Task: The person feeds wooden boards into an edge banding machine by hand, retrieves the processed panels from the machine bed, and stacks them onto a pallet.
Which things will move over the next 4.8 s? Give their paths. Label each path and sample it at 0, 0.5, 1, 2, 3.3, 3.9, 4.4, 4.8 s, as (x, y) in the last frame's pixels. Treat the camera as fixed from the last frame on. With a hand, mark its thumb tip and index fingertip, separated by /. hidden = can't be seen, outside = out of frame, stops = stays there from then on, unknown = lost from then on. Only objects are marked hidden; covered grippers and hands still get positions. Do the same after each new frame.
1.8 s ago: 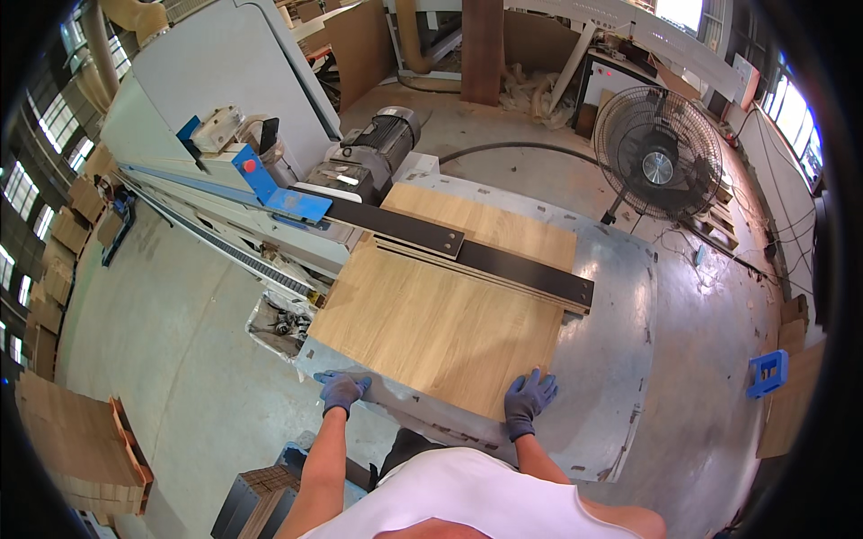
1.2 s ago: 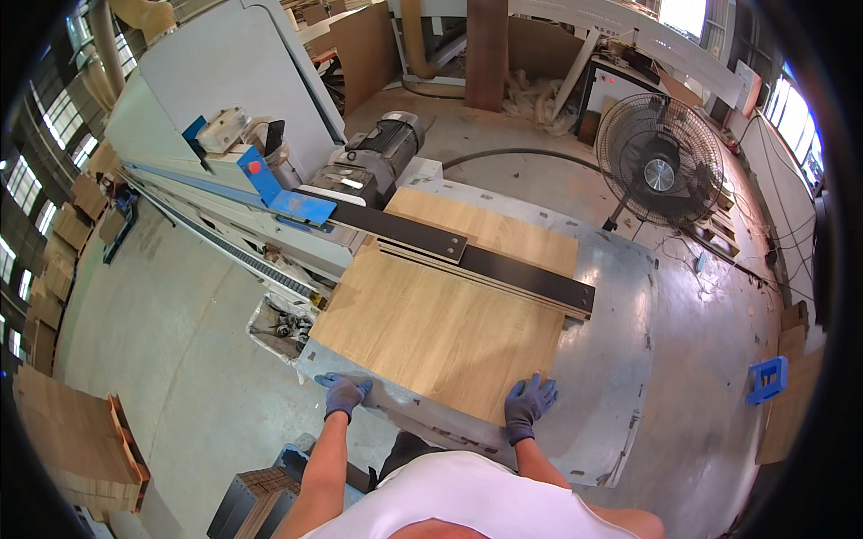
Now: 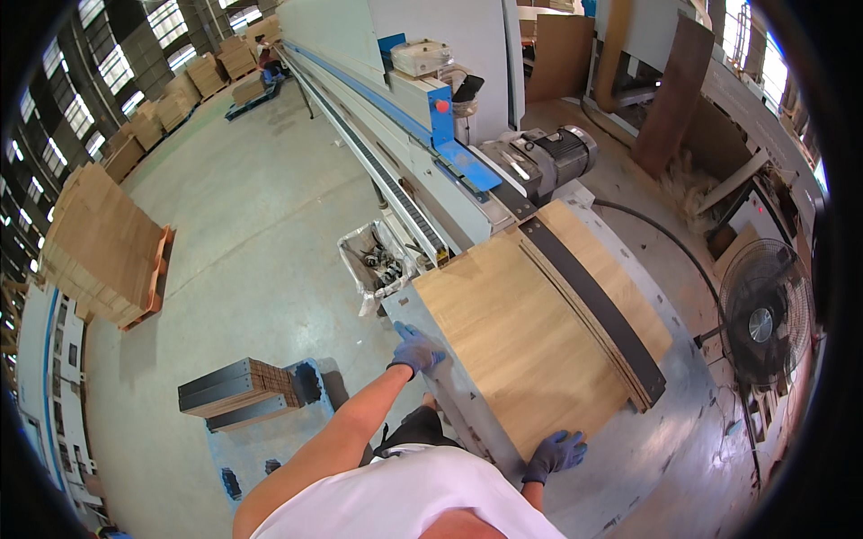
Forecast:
first stack of long black panels: (597, 313) (597, 313) (597, 313) (586, 297) (525, 369) (509, 420) (515, 427) (521, 430)
left hand: (441, 358)/(412, 327) (430, 353)/(405, 328) (428, 353)/(394, 323) (439, 361)/(401, 330) (384, 338)/(385, 339) (383, 357)/(399, 375) (376, 357)/(390, 375) (391, 361)/(403, 377)
right hand: (568, 433)/(583, 432) (560, 430)/(578, 430) (576, 385)/(595, 379) (626, 368)/(642, 338) (537, 370)/(538, 358) (538, 394)/(550, 374) (632, 401)/(621, 415) (639, 409)/(625, 416)

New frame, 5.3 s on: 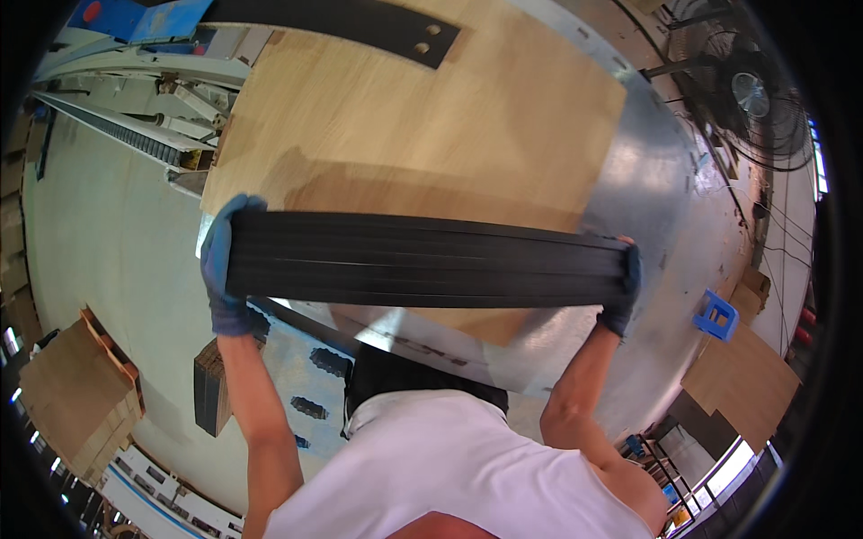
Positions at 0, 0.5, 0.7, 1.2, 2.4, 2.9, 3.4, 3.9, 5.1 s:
first stack of long black panels: (431, 261) (381, 245) (362, 248) (359, 267) (247, 486) (222, 448) (228, 431) (234, 416) (240, 402)
left hand: (223, 219)/(248, 202) (223, 199)/(254, 168) (214, 207)/(256, 172) (232, 204)/(254, 177) (268, 470)/(268, 459) (257, 464)/(260, 456) (251, 439)/(254, 436) (243, 422)/(248, 418) (241, 423)/(234, 416)
right hand: (632, 253)/(619, 240) (649, 272)/(641, 249) (652, 277)/(638, 241) (643, 268)/(632, 248) (305, 265)/(307, 265) (238, 297)/(245, 298) (257, 317)/(262, 318) (262, 307)/(270, 302) unknown

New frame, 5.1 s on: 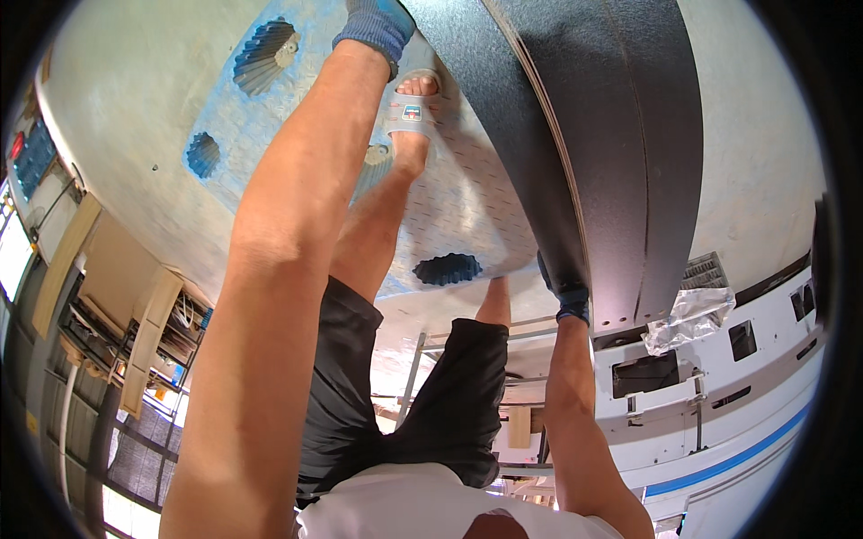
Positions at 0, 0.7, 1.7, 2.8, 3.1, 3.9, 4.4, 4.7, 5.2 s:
first stack of long black panels: (510, 135) (531, 165) (513, 163) (532, 172) stops
left hand: outside (477, 92)/(493, 91) (476, 102)/(489, 97) (442, 298)/(454, 293) (479, 371)/(492, 339) (380, 333)/(388, 329) (395, 348)/(397, 327) (401, 358)/(406, 341) (384, 361)/(385, 340)

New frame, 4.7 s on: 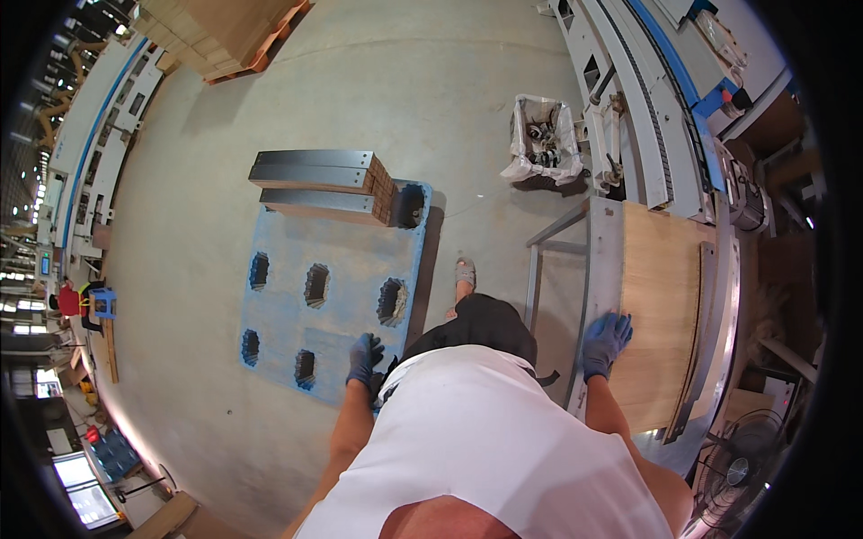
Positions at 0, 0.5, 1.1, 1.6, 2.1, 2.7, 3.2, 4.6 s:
left hand: (368, 333)/(374, 332) (370, 356)/(375, 357) (360, 342)/(365, 345) (364, 328)/(369, 331) (368, 335)/(372, 339) (372, 334)/(377, 337) (389, 326)/(395, 328) (400, 342)/(397, 343)
right hand: (603, 322)/(617, 309) (603, 328)/(616, 312) (607, 331)/(620, 319) (607, 331)/(620, 319) (607, 330)/(619, 318) (607, 328)/(619, 316) (610, 317)/(617, 312) (596, 336)/(604, 330)

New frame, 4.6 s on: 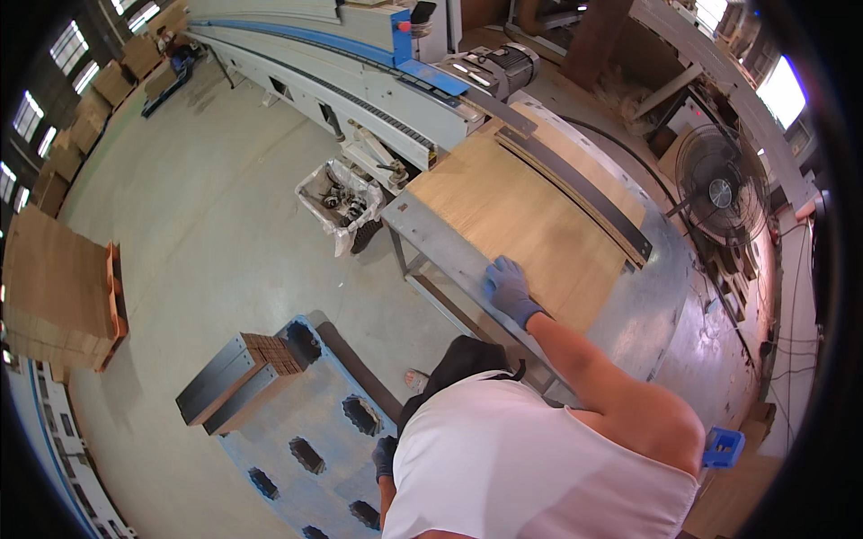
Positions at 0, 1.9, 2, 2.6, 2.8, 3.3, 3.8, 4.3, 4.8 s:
left hand: (393, 438)/(392, 441) (406, 394)/(397, 402) (404, 394)/(396, 402) (403, 405)/(398, 406) (405, 403)/(398, 406) (403, 405)/(399, 407) (407, 399)/(405, 402) (398, 395)/(399, 400) (401, 378)/(403, 379)
right hand: (492, 285)/(493, 275) (551, 287)/(553, 276) stops

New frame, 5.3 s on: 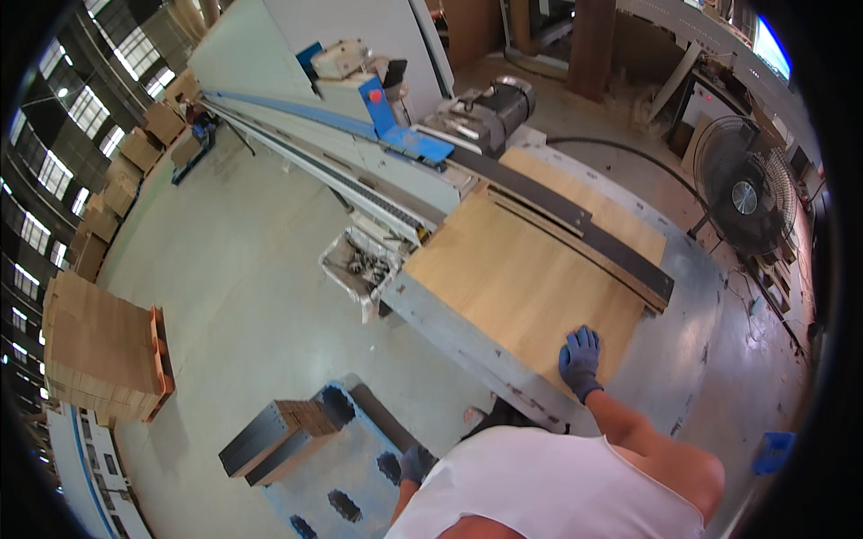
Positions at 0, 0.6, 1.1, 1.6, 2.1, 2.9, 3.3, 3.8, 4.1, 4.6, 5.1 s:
second stack of long black panels: (588, 244) (588, 244) (588, 244) (588, 244) (588, 244) (588, 244) (588, 244) (578, 227) (580, 228) (586, 229) (561, 277)
left hand: (417, 443)/(423, 446) (425, 449)/(425, 450) (418, 441)/(420, 444) (428, 453)/(429, 455) (426, 445)/(426, 448) (423, 448)/(427, 448) (398, 464)/(404, 464) (410, 474)/(413, 470) (401, 443)/(403, 442) (395, 459)/(401, 461) (404, 433)/(412, 430)
right hand: (568, 350)/(571, 338) (568, 350)/(570, 338) (567, 351)/(569, 339) (566, 350)/(568, 337) (567, 349)/(569, 337) (562, 325)/(567, 311) (532, 209)/(541, 184) (616, 264)/(621, 235) (619, 256)/(627, 233) (572, 226)/(578, 224) (550, 286)/(544, 277)

